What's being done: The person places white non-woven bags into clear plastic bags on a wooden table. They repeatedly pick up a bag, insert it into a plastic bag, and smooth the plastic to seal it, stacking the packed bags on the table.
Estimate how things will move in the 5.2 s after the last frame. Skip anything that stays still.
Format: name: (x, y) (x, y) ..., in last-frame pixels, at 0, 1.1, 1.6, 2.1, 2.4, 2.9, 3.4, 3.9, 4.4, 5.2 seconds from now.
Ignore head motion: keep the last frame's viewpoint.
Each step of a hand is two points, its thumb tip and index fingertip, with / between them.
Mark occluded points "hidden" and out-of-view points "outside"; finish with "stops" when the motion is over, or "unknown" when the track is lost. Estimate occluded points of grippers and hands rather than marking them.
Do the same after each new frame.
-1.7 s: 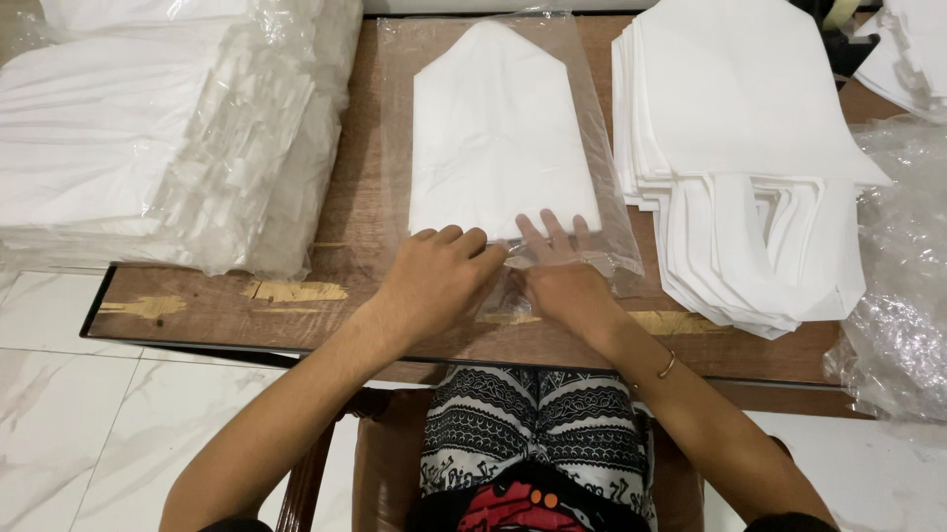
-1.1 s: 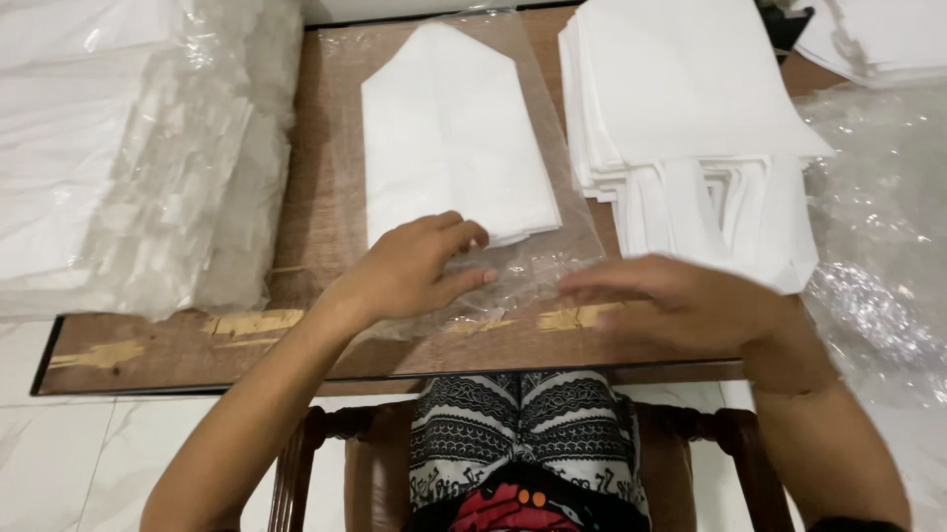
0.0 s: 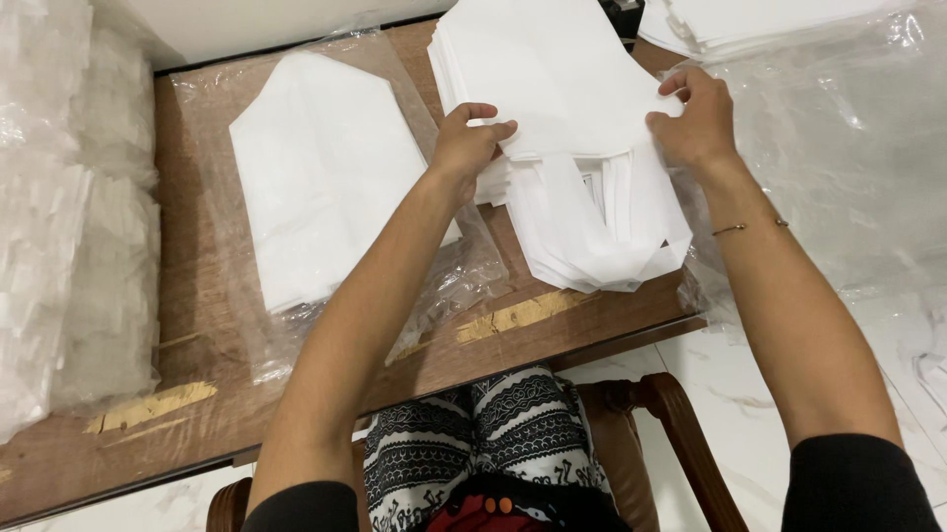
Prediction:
clear plastic bag: (337, 199) (337, 199) (337, 199) (337, 199) (337, 199) (326, 240) (323, 185) (332, 195) (324, 204) (324, 205)
white non-woven bag: (559, 74) (556, 59) (584, 73) (584, 120) (614, 134) (478, 149) (505, 388) (507, 370) (362, 222) (335, 179)
left hand: (512, 124)/(496, 115) (531, 97)/(513, 88) (557, 115)/(542, 102) (572, 250)/(572, 202) (468, 338)/(473, 272) (355, 249)/(350, 237) (346, 201)/(331, 214) (374, 273)/(365, 267) (387, 280)/(379, 277) (361, 301)/(360, 285)
right hand: (653, 119)/(661, 96) (644, 88)/(657, 65) (657, 136)/(660, 133) (637, 188)/(631, 174) (653, 197)/(639, 184) (587, 277)/(558, 267) (609, 449)/(598, 412) (577, 447)/(570, 427) (390, 295)/(395, 271) (360, 254)/(351, 268)

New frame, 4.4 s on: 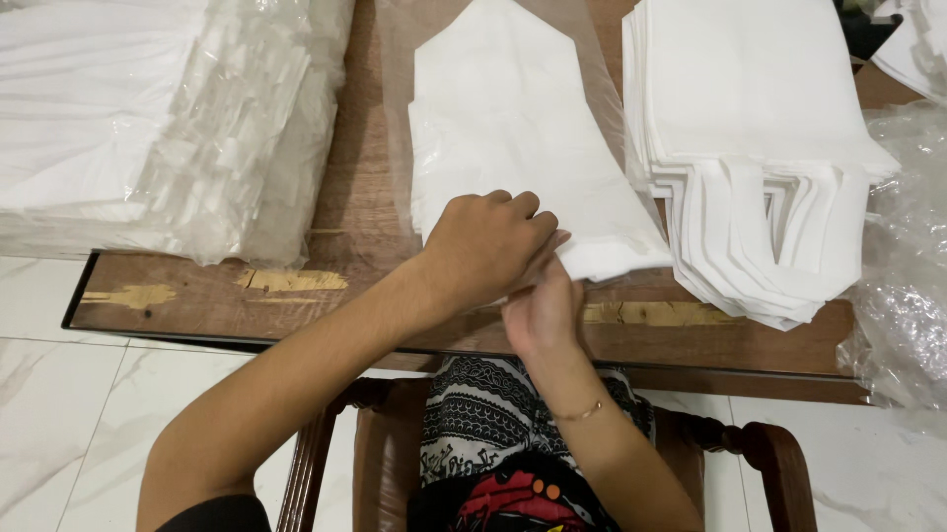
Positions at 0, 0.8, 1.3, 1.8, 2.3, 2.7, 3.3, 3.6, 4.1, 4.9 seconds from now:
clear plastic bag: (511, 145) (508, 145) (514, 146) (515, 142) (531, 137) stops
white non-woven bag: (525, 174) (508, 125) (515, 116) stops
white non-woven bag: (752, 77) (752, 77) (752, 77) (752, 77) (752, 77) (752, 77) (774, 77) (782, 79) (779, 96) (801, 97)
left hand: (553, 236)/(538, 231) (522, 248)/(523, 232) (514, 262)/(513, 249) (522, 267)/(517, 247) (676, 213)/(674, 188) (692, 148)/(672, 126) (686, 128)/(668, 111) (677, 126)/(663, 111) (666, 153)/(659, 131) (730, 155)/(704, 117)
right hand: (539, 252)/(544, 231) (514, 206)/(501, 216) (512, 280)/(516, 249) (516, 275)/(509, 230) (790, 183)/(774, 151) (851, 157)/(874, 149) (852, 153)/(878, 138) (877, 143)/(898, 109) (867, 169)/(883, 150) (929, 122)/(938, 118)

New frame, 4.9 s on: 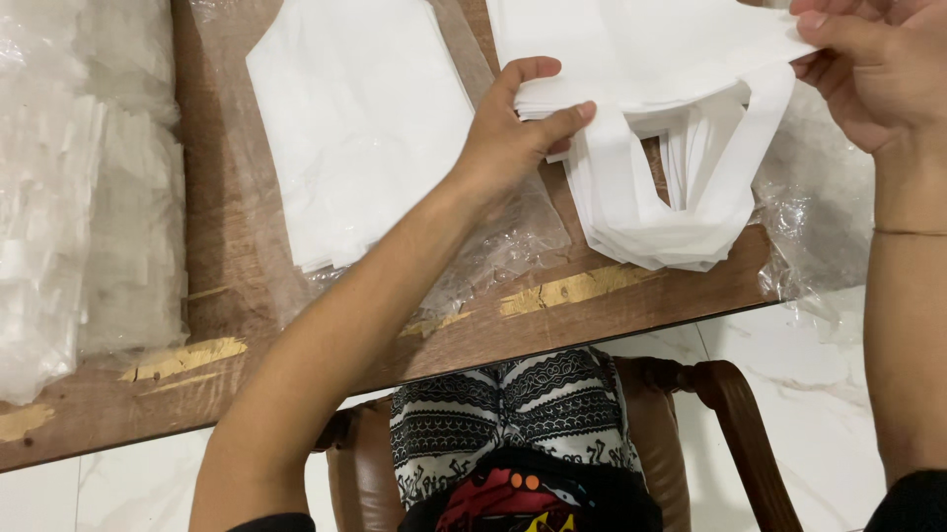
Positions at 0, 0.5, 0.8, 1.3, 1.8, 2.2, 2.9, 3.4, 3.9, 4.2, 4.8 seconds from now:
clear plastic bag: (373, 145) (373, 145) (373, 145) (373, 145) (373, 145) (373, 145) (363, 163) (359, 144) (371, 159) (360, 157) (352, 162)
white non-woven bag: (636, 37) (640, 30) (652, 13) (660, 18) (631, 31) (667, 86) (647, 125) (569, 362) (483, 281) (375, 134) (359, 125)
left hand: (590, 114)/(561, 73) (613, 133)/(562, 35) (609, 144)/(568, 42) (594, 119)/(547, 50) (583, 97)/(531, 59) (636, 201)/(590, 140) (382, 239)/(372, 238) (425, 147)/(380, 169) (453, 236)/(429, 234) (423, 244)/(411, 234) (397, 281)/(393, 259)
right hand: (797, 21)/(805, 14) (737, 99)/(764, 42) (772, 35)/(813, 13) (762, 50)/(799, 54) (744, 129)/(820, 101) (706, 109)/(681, 98) (692, 308)/(695, 278) (675, 468)/(660, 436) (507, 371)/(505, 346) (417, 227)/(413, 210) (414, 227)/(390, 230)

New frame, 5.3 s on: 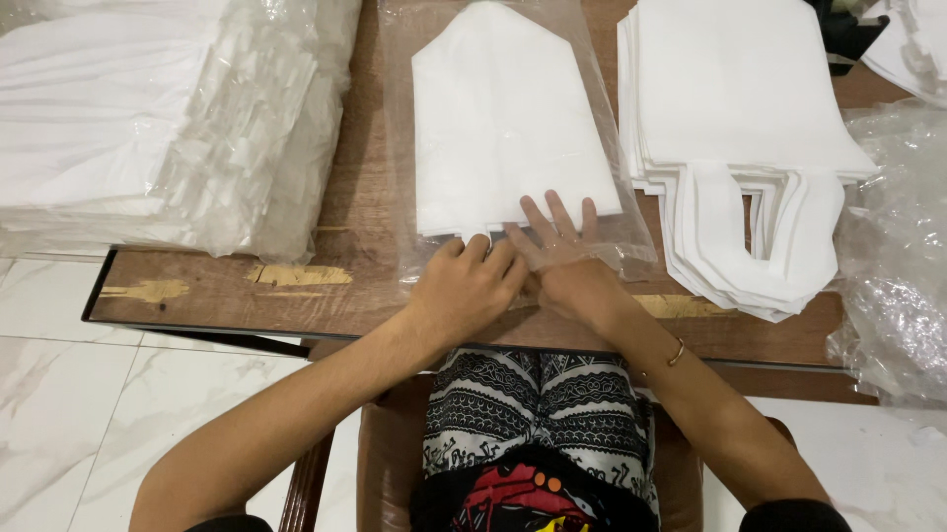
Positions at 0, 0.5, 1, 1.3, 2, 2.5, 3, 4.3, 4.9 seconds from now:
white non-woven bag: (737, 81) (737, 81) (737, 81) (765, 88) (809, 65) (802, 67) (803, 89) (755, 168) (748, 283)
left hand: (512, 270)/(511, 260) (621, 215)/(621, 189) (682, 159)/(664, 143) (688, 163)/(680, 132) (737, 229)/(770, 99) (717, 212)/(727, 162) (727, 117)/(747, 128) (693, 295)/(743, 273) (499, 309)/(519, 258)
right hand: (532, 283)/(507, 230) (716, 229)/(695, 194) (829, 151)/(863, 152) (874, 134)/(903, 119) outside outside (862, 236)/(892, 218) (797, 227)/(760, 218) (790, 393)/(766, 385)

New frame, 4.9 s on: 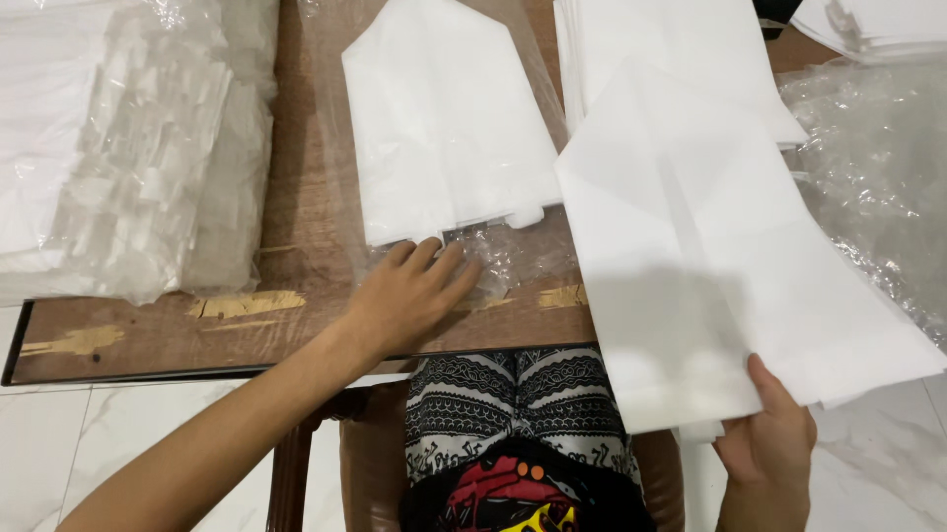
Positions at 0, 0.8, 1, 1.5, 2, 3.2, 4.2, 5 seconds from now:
white non-woven bag: (703, 259) (602, 366) (577, 372) (564, 375) (571, 324) (454, 110) (451, 118) (451, 118)
left hand: (464, 312)/(477, 259) (448, 159)/(442, 166) (489, 155)/(454, 172) (537, 191)/(477, 213) (476, 233)/(473, 226) (419, 209)/(435, 189) (427, 223)/(447, 195) (468, 212)/(457, 169)
right hand: (751, 361)/(729, 354) (683, 487)/(687, 463) (668, 493)/(665, 468) (617, 465)/(616, 443) (604, 423)/(593, 417) (471, 167)/(454, 175) (496, 232)/(497, 181) (502, 190)/(485, 144)

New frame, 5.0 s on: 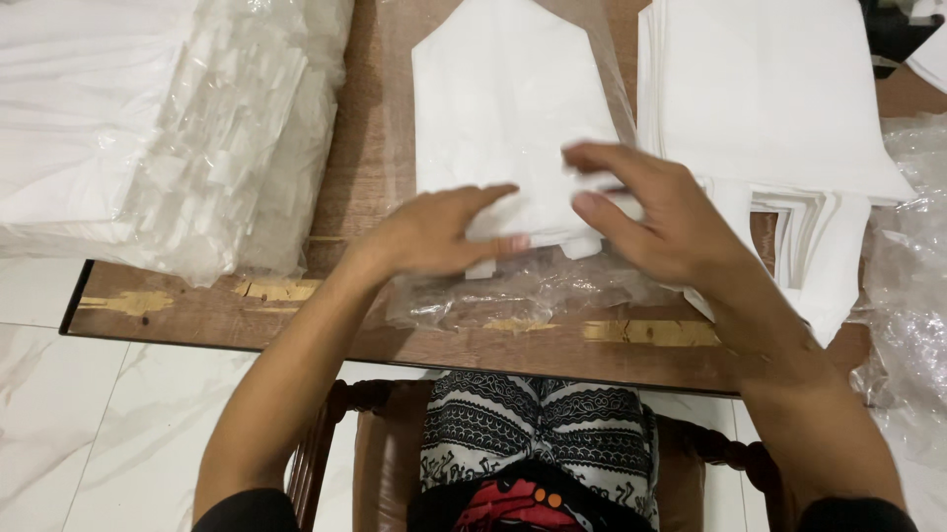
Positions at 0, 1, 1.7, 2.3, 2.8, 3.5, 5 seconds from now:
left hand: (528, 236)/(518, 183) (510, 52)/(488, 19) (503, 56)/(482, 33) (497, 54)/(481, 30) (507, 258)/(508, 179) (493, 261)/(499, 219) (684, 235)/(682, 182)
right hand: (570, 219)/(556, 165) (510, 41)/(522, 11) (505, 53)/(515, 36) (504, 49)/(516, 33) (551, 253)/(534, 183) (565, 254)/(556, 212) (773, 158)/(789, 127)

